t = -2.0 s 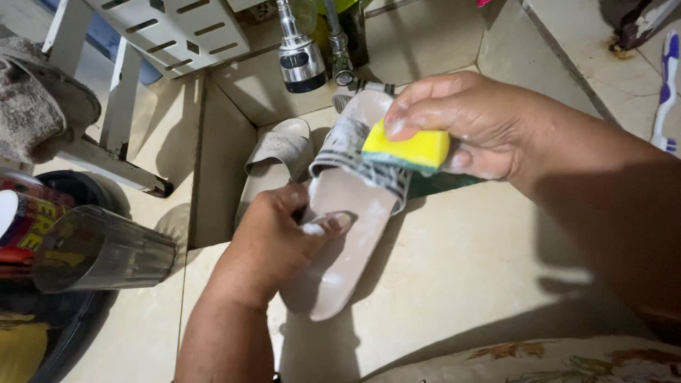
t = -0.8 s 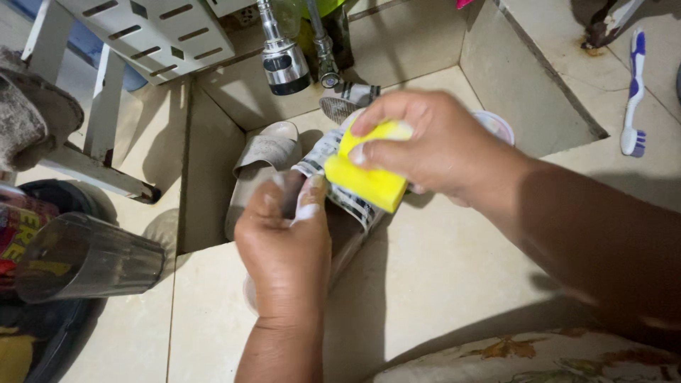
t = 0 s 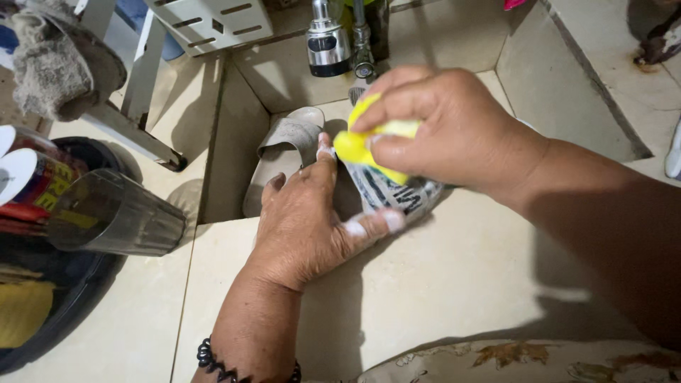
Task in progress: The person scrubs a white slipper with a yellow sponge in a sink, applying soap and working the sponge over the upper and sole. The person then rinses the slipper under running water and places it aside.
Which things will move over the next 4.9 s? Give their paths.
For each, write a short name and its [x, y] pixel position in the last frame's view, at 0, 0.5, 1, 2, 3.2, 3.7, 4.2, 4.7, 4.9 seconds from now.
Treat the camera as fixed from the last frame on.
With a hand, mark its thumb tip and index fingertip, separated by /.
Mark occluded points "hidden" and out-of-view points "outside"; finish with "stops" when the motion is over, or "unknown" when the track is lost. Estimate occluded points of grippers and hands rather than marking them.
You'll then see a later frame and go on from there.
white slipper with black-striped lettered strap: [367, 187] [360, 190] [354, 195] [355, 195] [356, 194] [363, 192] [369, 192] stops
yellow sponge with green scouring side: [372, 144] [410, 215] [390, 219] [389, 206] [394, 202] [390, 151] [441, 178] [446, 174] [393, 129]
left hand: [400, 228]/[318, 142] [397, 253]/[331, 145] [391, 251]/[337, 164] [393, 243]/[337, 157] [393, 244]/[340, 168] [394, 245]/[340, 160] [400, 242]/[341, 161] [397, 239]/[344, 172] [402, 235]/[344, 161]
right hand: [377, 164]/[358, 148] [408, 205]/[393, 204] [384, 208]/[372, 204] [387, 191]/[376, 189] [378, 192]/[367, 190] [383, 149]/[369, 143] [421, 167]/[408, 164] [426, 157]/[418, 152] [389, 122]/[380, 116]

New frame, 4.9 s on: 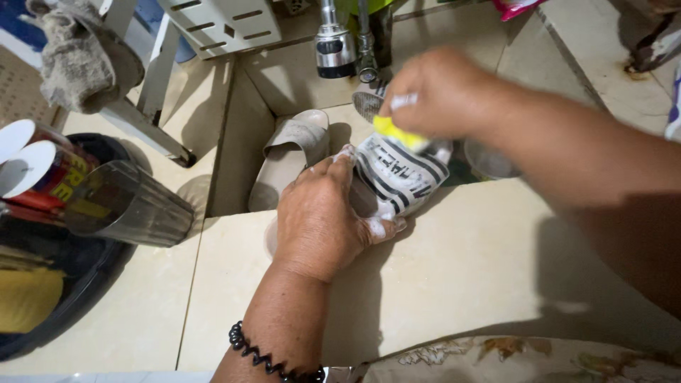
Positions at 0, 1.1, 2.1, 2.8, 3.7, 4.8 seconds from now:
yellow sponge with green scouring side: [400, 131] [408, 148] [452, 173] [434, 179] [420, 206] [402, 187]
left hand: [406, 230]/[352, 158] [405, 233]/[355, 159] [405, 235]/[355, 164] [406, 247]/[405, 177] [425, 245]/[383, 165] [423, 241]/[378, 164]
right hand: [397, 123]/[388, 118] [403, 140]/[396, 131] [440, 159]/[430, 154] [428, 204]/[405, 178] [410, 199]/[395, 195] [392, 182]/[382, 177]

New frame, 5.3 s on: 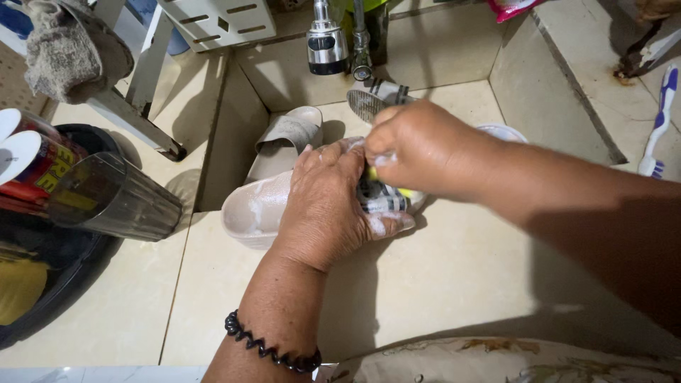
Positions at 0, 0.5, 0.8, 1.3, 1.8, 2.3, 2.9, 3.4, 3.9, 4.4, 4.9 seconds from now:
white slipper with black-striped lettered strap: [358, 189] [356, 190] [359, 191] [347, 194] [351, 188] [343, 186] [343, 184] [341, 186] [333, 181] [334, 182] [338, 186]
yellow sponge with green scouring side: [389, 181] [398, 191] [395, 173] [396, 168] [396, 159] [388, 176] [386, 182] [382, 167] [361, 198] [363, 197] [367, 173]
left hand: [411, 229]/[364, 149] [410, 233]/[364, 155] [408, 233]/[368, 154] [337, 181]/[317, 172] [360, 160]/[349, 147] [347, 163]/[353, 154] [342, 163]/[340, 148] [334, 167]/[333, 149] [325, 163]/[317, 143] [324, 163]/[321, 147] [327, 166]/[328, 150]
right hand: [379, 172]/[368, 166] [387, 178]/[375, 173] [382, 165]/[368, 157] [395, 153]/[382, 150] [393, 151]/[379, 135] [386, 177]/[369, 163] [383, 183]/[369, 178] [375, 167]/[364, 165] [365, 186]/[354, 188] [367, 184]/[356, 187] [362, 169]/[352, 169]

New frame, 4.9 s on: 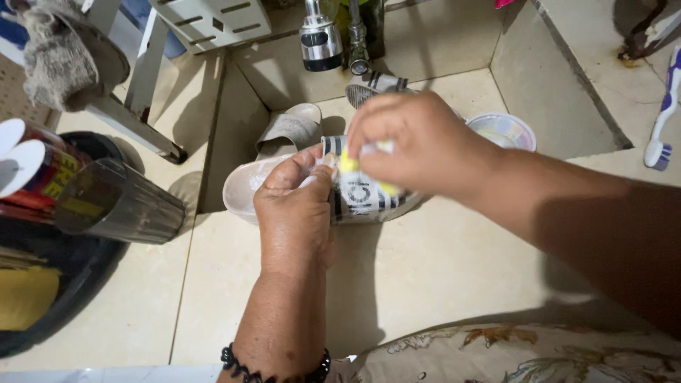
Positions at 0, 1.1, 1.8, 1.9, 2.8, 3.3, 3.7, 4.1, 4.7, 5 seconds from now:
white slipper with black-striped lettered strap: [340, 183] [338, 195] [341, 209] [347, 204] [353, 200] [350, 201] [353, 202] [351, 203] [369, 194] [376, 192]
yellow sponge with green scouring side: [368, 168] [368, 164] [355, 203] [365, 168] [369, 174] [370, 195] [372, 180] [371, 190] [398, 147] [410, 146]
left hand: [327, 163]/[328, 147] [279, 133]/[346, 152] [265, 130]/[343, 159] [266, 131]/[333, 146] [284, 122]/[350, 154] [287, 122]/[355, 153] [286, 125]/[354, 154] [288, 125]/[351, 156] [355, 158]/[372, 164] [380, 191]/[371, 186]
right hand: [363, 165]/[353, 165] [358, 181]/[344, 160] [350, 193]/[343, 187] [352, 170]/[346, 163] [360, 169]/[353, 166] [364, 178]/[358, 174] [365, 175]/[357, 170] [365, 182]/[356, 178] [389, 132]/[382, 126] [400, 129]/[393, 123]

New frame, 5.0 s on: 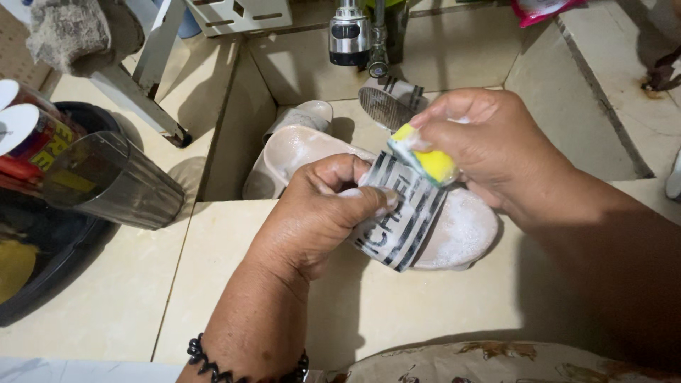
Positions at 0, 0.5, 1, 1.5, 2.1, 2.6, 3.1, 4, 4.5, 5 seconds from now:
yellow sponge with green scouring side: [425, 155] [402, 185] [404, 159] [394, 184] [393, 175] [395, 160] [400, 160] [432, 184] [439, 188] [442, 199]
left hand: [390, 197]/[381, 191] [384, 201]/[372, 192] [387, 202]/[367, 197] [385, 201]/[366, 196] [385, 201]/[367, 195] [384, 200]/[364, 196] [386, 202]/[366, 200] [380, 192]/[365, 190] [379, 188]/[363, 189] [376, 182]/[361, 184]
right hand: [417, 136]/[411, 130] [395, 161]/[383, 154] [390, 150]/[381, 142] [389, 160]/[379, 154] [386, 156]/[377, 150] [387, 148]/[379, 141] [391, 145]/[381, 136] [422, 179]/[414, 173] [427, 187]/[419, 187] [432, 196]/[424, 194]

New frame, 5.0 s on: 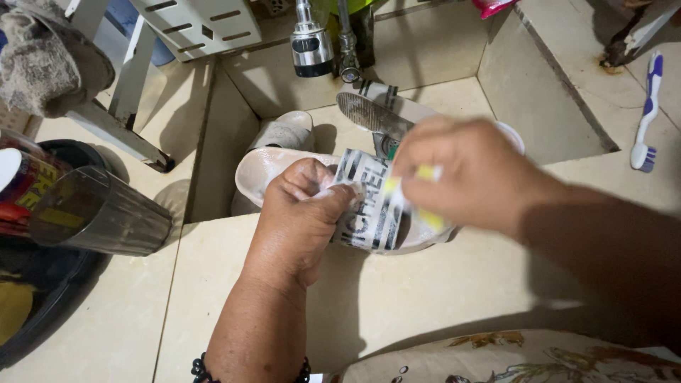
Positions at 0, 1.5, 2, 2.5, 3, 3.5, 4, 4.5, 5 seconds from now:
white slipper with black-striped lettered strap: [358, 198] [360, 193] [357, 175] [357, 177] [356, 191] [354, 186] [353, 186] [345, 187] [348, 190]
yellow sponge with green scouring side: [416, 196] [427, 201] [424, 219] [438, 209] [432, 189] [423, 190] [434, 217] [401, 196] [394, 185]
left hand: [353, 186]/[338, 189] [381, 165]/[386, 164] [359, 138]/[369, 141] [404, 163]/[398, 156] [388, 159]/[387, 165] [378, 160]/[379, 159] [369, 152]/[380, 156] [356, 146]/[365, 156] [345, 143]/[364, 159]
right hand: [406, 194]/[399, 192] [419, 194]/[412, 194] [422, 208]/[414, 199] [431, 200]/[423, 193] [423, 178]/[421, 170] [418, 178]/[417, 167] [424, 201]/[419, 196] [395, 192]/[388, 172] [389, 173]/[387, 159]

